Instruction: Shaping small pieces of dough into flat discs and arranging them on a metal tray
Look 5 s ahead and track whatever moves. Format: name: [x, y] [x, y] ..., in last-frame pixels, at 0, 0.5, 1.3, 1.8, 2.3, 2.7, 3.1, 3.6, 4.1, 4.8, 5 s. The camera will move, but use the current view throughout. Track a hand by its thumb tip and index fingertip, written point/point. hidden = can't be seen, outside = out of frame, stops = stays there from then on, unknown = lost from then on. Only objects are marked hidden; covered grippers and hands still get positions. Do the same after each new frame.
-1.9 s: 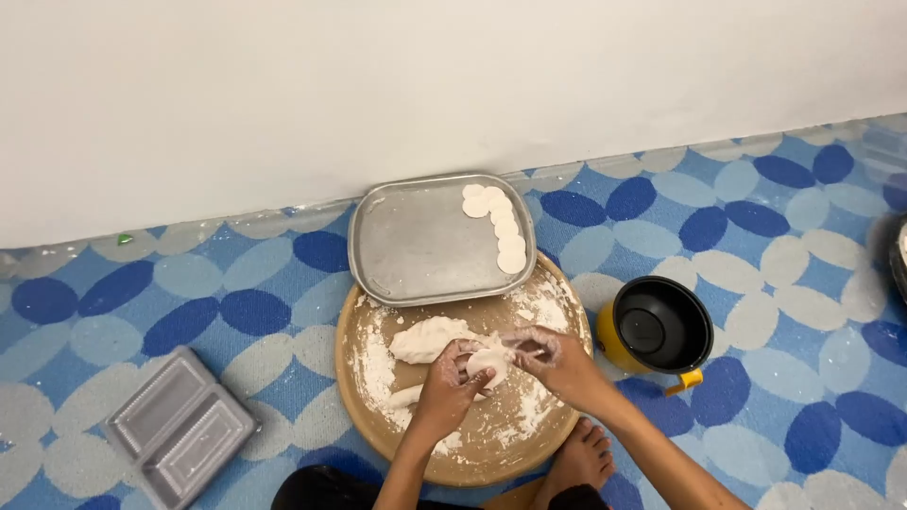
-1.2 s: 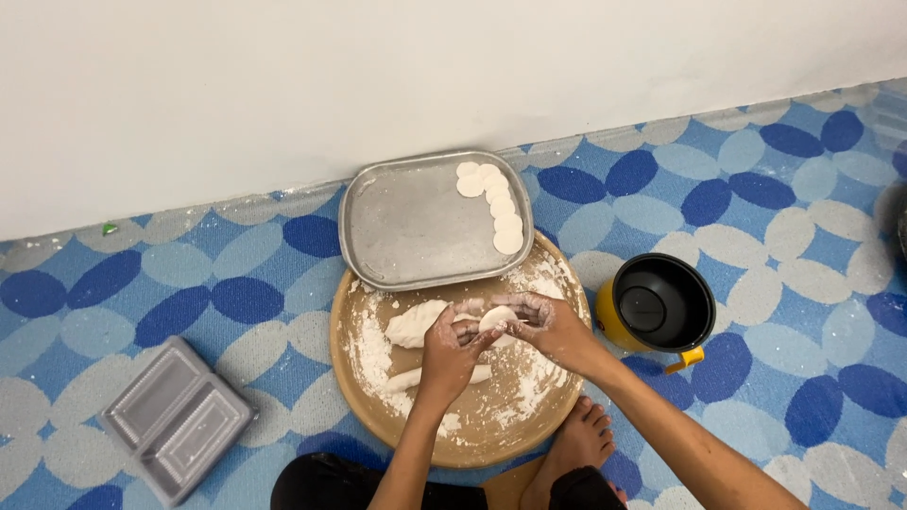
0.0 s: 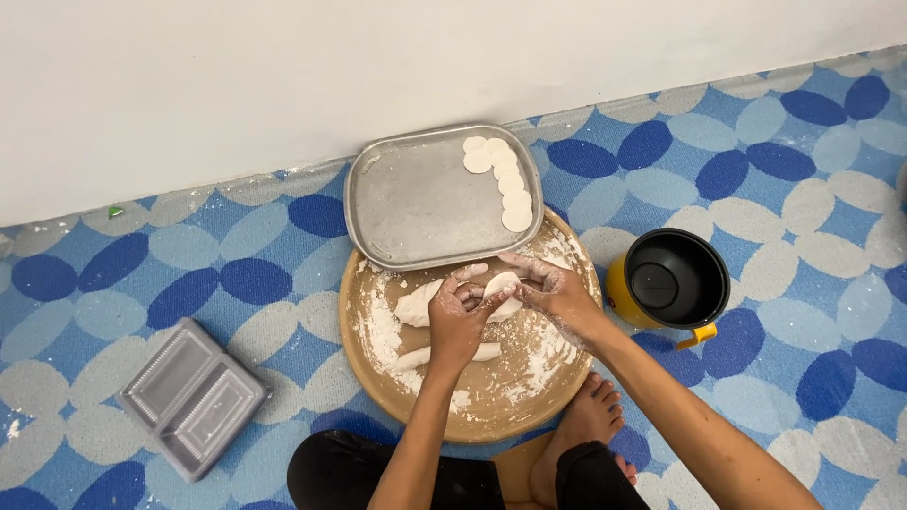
flat white dough disc: [503, 292] [506, 297] [509, 298] [510, 292] [494, 279] [489, 212] [490, 187] [496, 188] [490, 182] [496, 174] [498, 177]
left hand: [509, 295]/[484, 267] [491, 294]/[489, 289] [499, 296]/[490, 290] [514, 295]/[494, 267] [488, 276]/[482, 272] [481, 206]/[474, 203] [491, 226]/[488, 214] [490, 203]/[484, 174] [477, 186]/[485, 163] [486, 178]/[497, 152] [491, 176]/[501, 157]
right hand: [517, 302]/[503, 267] [522, 294]/[516, 277] [518, 290]/[517, 277] [523, 283]/[521, 268] [552, 279]/[540, 270] [547, 315]/[534, 310] [546, 319]/[535, 327] [559, 349]/[551, 351] [569, 348]/[561, 354] [577, 343]/[570, 348] [579, 348]/[571, 348]

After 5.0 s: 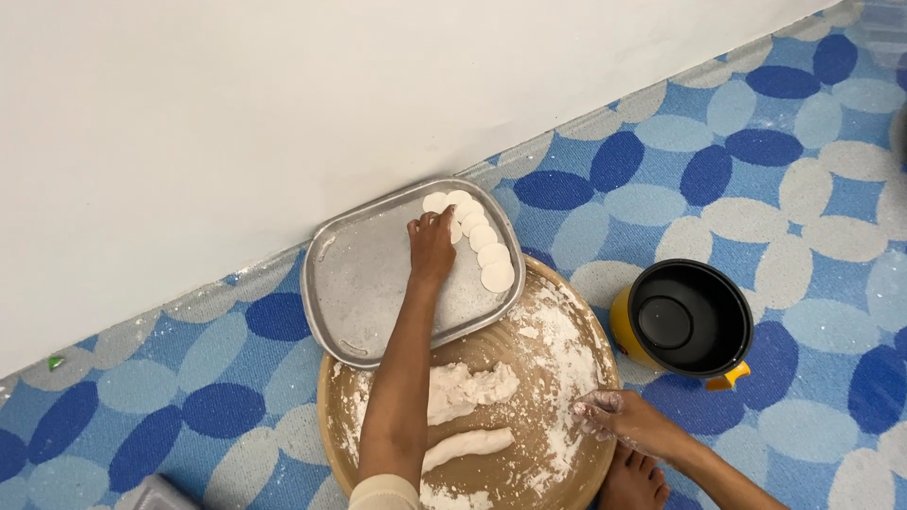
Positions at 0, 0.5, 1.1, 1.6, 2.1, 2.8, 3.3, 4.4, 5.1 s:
thin dough log: [459, 445] [459, 445] [459, 445] [459, 445] [459, 445] [459, 445] [439, 451] [421, 459] [404, 491]
left hand: [446, 231]/[451, 208] [441, 241]/[460, 221] [455, 223]/[457, 216] [433, 227]/[420, 205] [446, 230]/[437, 207] [432, 236]/[429, 215] [490, 446]/[492, 405] [491, 424]/[479, 409] [491, 432]/[477, 417]
right hand: [582, 421]/[575, 417] [589, 416]/[582, 415] [594, 415]/[590, 426] [597, 419]/[589, 423] [595, 423]/[589, 424] [525, 431]/[510, 390] [516, 440]/[497, 407] [495, 416]/[490, 404] [496, 409]/[491, 395]

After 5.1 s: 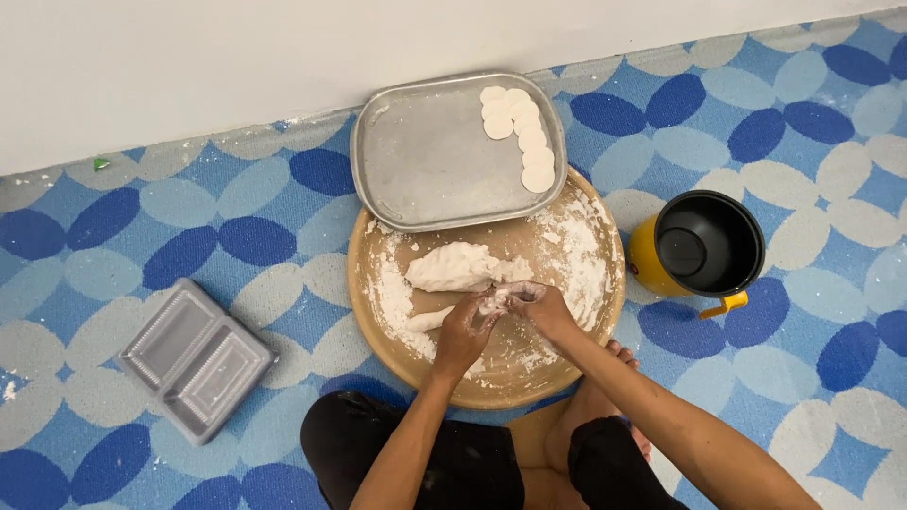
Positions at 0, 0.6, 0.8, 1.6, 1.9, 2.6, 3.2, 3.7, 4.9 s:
small white dough ball: [497, 302] [523, 288] [513, 298] [501, 294] [498, 296] [495, 297] [514, 298] [503, 284] [509, 292]
left hand: [504, 314]/[493, 300] [515, 319]/[497, 284] [520, 310]/[511, 277] [489, 303]/[491, 275] [502, 302]/[500, 280] [486, 300]/[494, 280] [486, 297]/[512, 276] [508, 289]/[514, 278] [498, 293]/[514, 286]
right hand: [507, 304]/[505, 293] [535, 281]/[529, 278] [527, 293]/[520, 285] [506, 312]/[503, 280] [505, 306]/[497, 291] [514, 299]/[499, 284] [514, 310]/[512, 289] [507, 321]/[505, 286] [526, 297]/[515, 288]

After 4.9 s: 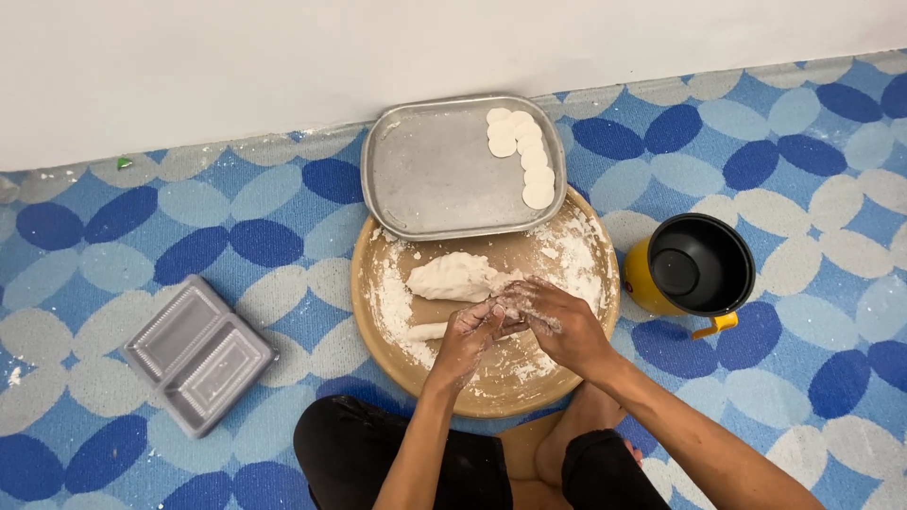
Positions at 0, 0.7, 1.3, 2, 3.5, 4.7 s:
small white dough ball: [505, 307] [511, 301] [495, 295] [496, 294] [532, 276] [456, 289]
left hand: [494, 308]/[510, 302] [497, 313]/[514, 299] [491, 297]/[496, 291] [501, 294]/[502, 283] [423, 289]/[483, 263] [426, 265]/[443, 246]
right hand: [521, 312]/[511, 303] [516, 309]/[508, 289] [520, 330]/[504, 275] [513, 309]/[500, 270] [530, 269]/[521, 235] [575, 251]/[495, 271]

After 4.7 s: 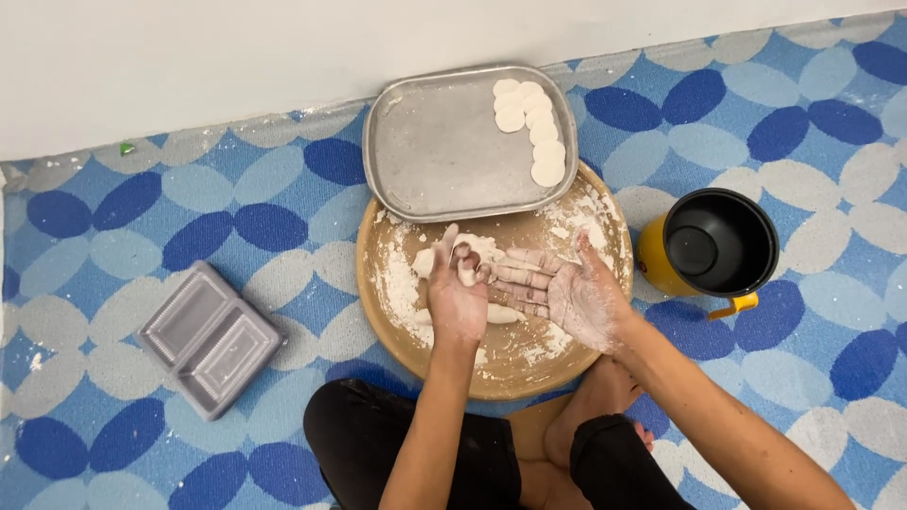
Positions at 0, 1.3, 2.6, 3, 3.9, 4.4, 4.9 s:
small white dough ball: [466, 269] [542, 257] [554, 255] [551, 264] hidden hidden hidden
left hand: [435, 244]/[452, 224] [555, 294]/[544, 243] [429, 277]/[503, 245] [548, 298]/[536, 240] [387, 269]/[429, 296] [434, 281]/[508, 250] [504, 287]/[491, 233]
right hand: [592, 228]/[507, 249] [609, 214]/[533, 221] [558, 238]/[534, 255] [600, 219]/[546, 250] [612, 217]/[545, 219] [531, 283]/[498, 242] [605, 226]/[617, 280]

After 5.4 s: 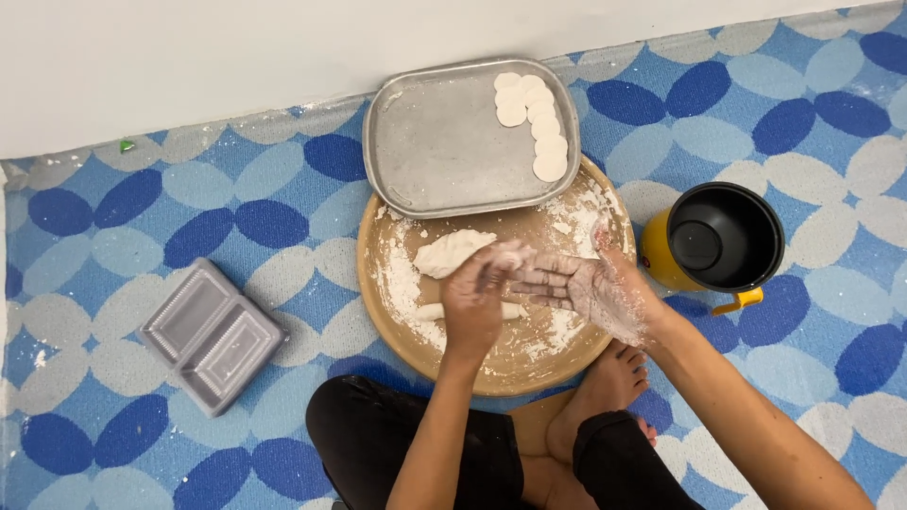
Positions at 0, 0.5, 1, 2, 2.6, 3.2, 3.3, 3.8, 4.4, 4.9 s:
small white dough ball: [503, 261] [469, 264] [526, 268] [528, 264] [460, 274] hidden hidden hidden hidden hidden
left hand: [508, 257]/[512, 247] [465, 254]/[473, 229] [433, 262]/[520, 225] [515, 276]/[528, 240] [421, 262]/[455, 254] [485, 284]/[558, 256] [484, 294]/[536, 263] [442, 301]/[463, 271] [504, 279]/[490, 233] [483, 268]/[490, 273]
right hand: [617, 234]/[525, 259] [611, 214]/[540, 235] [527, 293]/[529, 224] [617, 215]/[531, 226] [609, 219]/[543, 231] [531, 296]/[516, 210] [500, 323]/[492, 242] [469, 380]/[458, 290] [569, 229]/[550, 246] [593, 216]/[511, 231]

